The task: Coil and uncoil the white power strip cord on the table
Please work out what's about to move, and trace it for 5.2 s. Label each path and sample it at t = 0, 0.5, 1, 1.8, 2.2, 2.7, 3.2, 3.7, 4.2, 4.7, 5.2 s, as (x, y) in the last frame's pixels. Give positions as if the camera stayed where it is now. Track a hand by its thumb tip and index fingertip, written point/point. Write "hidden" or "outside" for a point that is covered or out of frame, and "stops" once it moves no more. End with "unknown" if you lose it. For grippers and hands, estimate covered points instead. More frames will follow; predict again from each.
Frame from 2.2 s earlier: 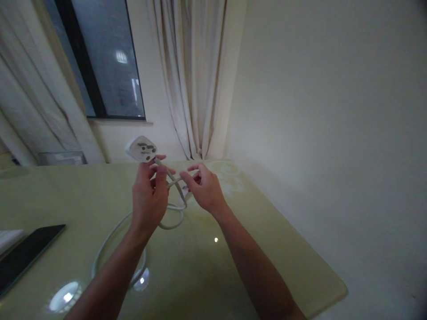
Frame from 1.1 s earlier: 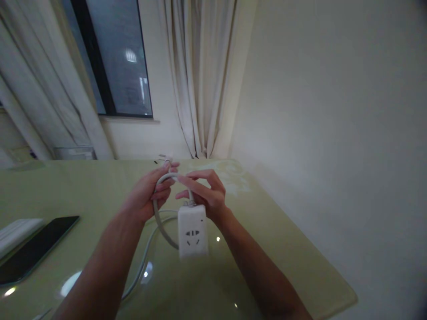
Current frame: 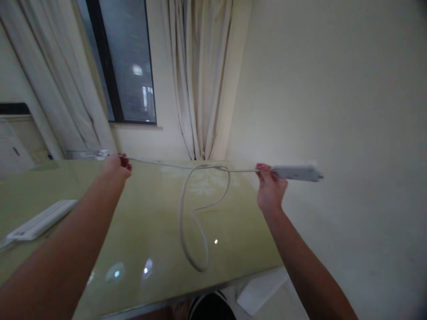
white power strip with cord: (207, 169) (228, 215) (208, 217) (213, 229) (211, 226) (211, 213) (209, 209) (206, 216) (192, 194) (196, 185) (178, 180)
left hand: (121, 157)/(122, 153) (90, 143)/(88, 150) (155, 165)/(160, 161) (197, 252)/(193, 228) (173, 219)/(174, 217) (155, 228)/(157, 228) (140, 217)/(141, 220) (136, 211)/(131, 208) (192, 166)/(191, 169) (197, 167)/(198, 167) (189, 164)/(186, 159)
right hand: (264, 165)/(262, 170) (315, 165)/(309, 169) (237, 154)/(235, 155) (235, 219)/(231, 215) (231, 216)/(232, 216) (251, 204)/(250, 206) (274, 193)/(270, 196) (245, 164)/(245, 169) (197, 155)/(188, 169) (196, 160)/(196, 164) (187, 161)/(190, 166)

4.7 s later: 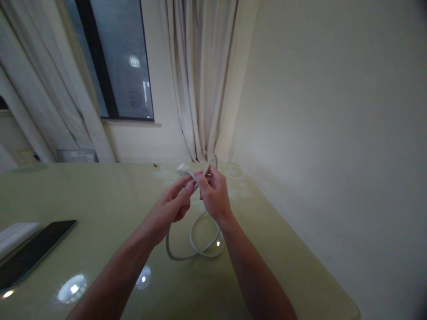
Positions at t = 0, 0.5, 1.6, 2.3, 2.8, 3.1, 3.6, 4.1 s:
white power strip with cord: (195, 209) (169, 203) (188, 219) (189, 223) (181, 212) (168, 206) (176, 232) (181, 222)
left hand: (196, 183)/(199, 179) (186, 180)/(182, 170) (171, 171)/(187, 167) (190, 187)/(191, 167) (184, 182)/(183, 163) (154, 165)/(162, 157) (154, 165)/(171, 160) (132, 172)/(131, 176)
right hand: (196, 172)/(196, 176) (182, 175)/(187, 181) (202, 182)/(187, 175) (199, 183)/(183, 180) (194, 182)/(189, 171) (197, 189)/(187, 174) (169, 205)/(160, 195) (195, 210)/(194, 220)

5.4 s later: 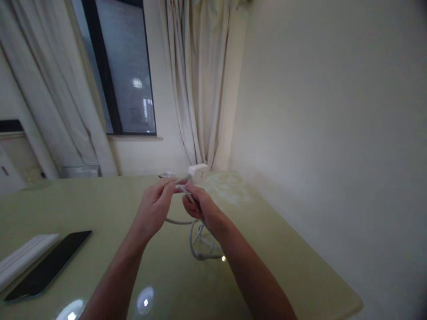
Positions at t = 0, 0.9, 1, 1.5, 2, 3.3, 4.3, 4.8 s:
white power strip with cord: (195, 218) (204, 208) (204, 208) (200, 207) (191, 204) (187, 225) (175, 233) (211, 259)
left hand: (176, 180)/(180, 193) (196, 183)/(195, 177) (196, 184)/(194, 174) (191, 183)/(187, 182) (168, 172)/(167, 182) (185, 179)/(185, 189) (178, 174)/(176, 179) (134, 187)/(125, 192)
right hand: (185, 180)/(174, 194) (199, 174)/(201, 199) (200, 174)/(202, 199) (197, 173)/(190, 198) (189, 188)/(192, 177) (203, 214)/(193, 214) (185, 211)/(178, 209) (216, 253)/(209, 253)

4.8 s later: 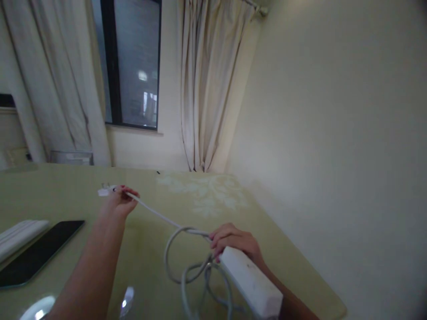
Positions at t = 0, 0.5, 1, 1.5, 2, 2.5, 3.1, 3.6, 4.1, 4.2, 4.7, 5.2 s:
white power strip with cord: (210, 258) (239, 218) (227, 222) (211, 220) (208, 211) (201, 196) (189, 184) (185, 184) (193, 192) (192, 195) (199, 203) (179, 195)
right hand: (219, 251)/(212, 251) (270, 206)/(265, 208) (267, 207)/(263, 219) (220, 177)/(216, 187) (199, 178)/(194, 195) (205, 175)/(197, 194) (204, 173)/(204, 182) (190, 193)/(192, 171) (195, 189)/(193, 186) (195, 188)/(195, 176) (201, 182)/(202, 166) (248, 168)/(256, 164)

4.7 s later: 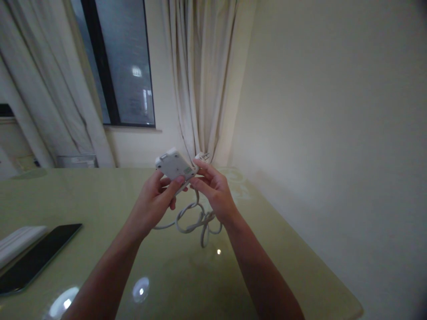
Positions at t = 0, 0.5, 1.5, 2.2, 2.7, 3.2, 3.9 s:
white power strip with cord: (189, 203) (169, 195) (173, 212) (171, 201) (181, 201) (174, 212) (188, 201)
left hand: (187, 177)/(183, 176) (134, 160)/(136, 159) (167, 179)/(172, 178) (141, 184)/(139, 182) (143, 179)/(146, 176) (161, 171)/(170, 168) (186, 181)/(185, 191)
right hand: (190, 179)/(192, 162) (245, 160)/(254, 155) (211, 167)/(206, 166) (247, 156)/(240, 161) (284, 153)/(269, 165) (206, 174)/(203, 171) (195, 171)/(188, 181)

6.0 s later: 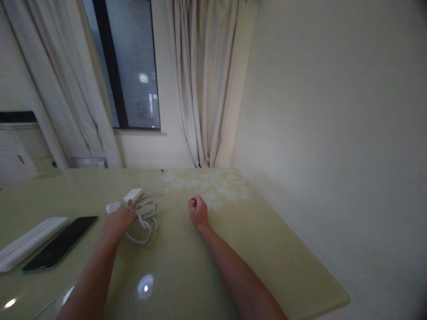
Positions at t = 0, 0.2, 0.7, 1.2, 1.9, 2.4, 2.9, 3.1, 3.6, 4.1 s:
white power strip with cord: (141, 212) (139, 210) (139, 210) (141, 207) (197, 210) (198, 210) (173, 203) (172, 205) (177, 203) (193, 211)
left hand: (140, 203)/(127, 209) (161, 209)/(161, 214) (206, 225)/(204, 227) (157, 219)/(147, 208) (192, 219)/(189, 203) (185, 214)/(182, 207) (159, 203)/(158, 197) (162, 204)/(161, 197) (169, 208)/(169, 206) (180, 224)/(185, 220)
right hand: (190, 200)/(190, 203) (189, 200)/(193, 206) (200, 204)/(196, 217) (207, 200)/(200, 211) (197, 205)/(196, 198) (202, 204)/(191, 204) (193, 208)/(187, 216) (185, 204)/(182, 213) (181, 188)/(179, 201) (182, 200)/(191, 209)

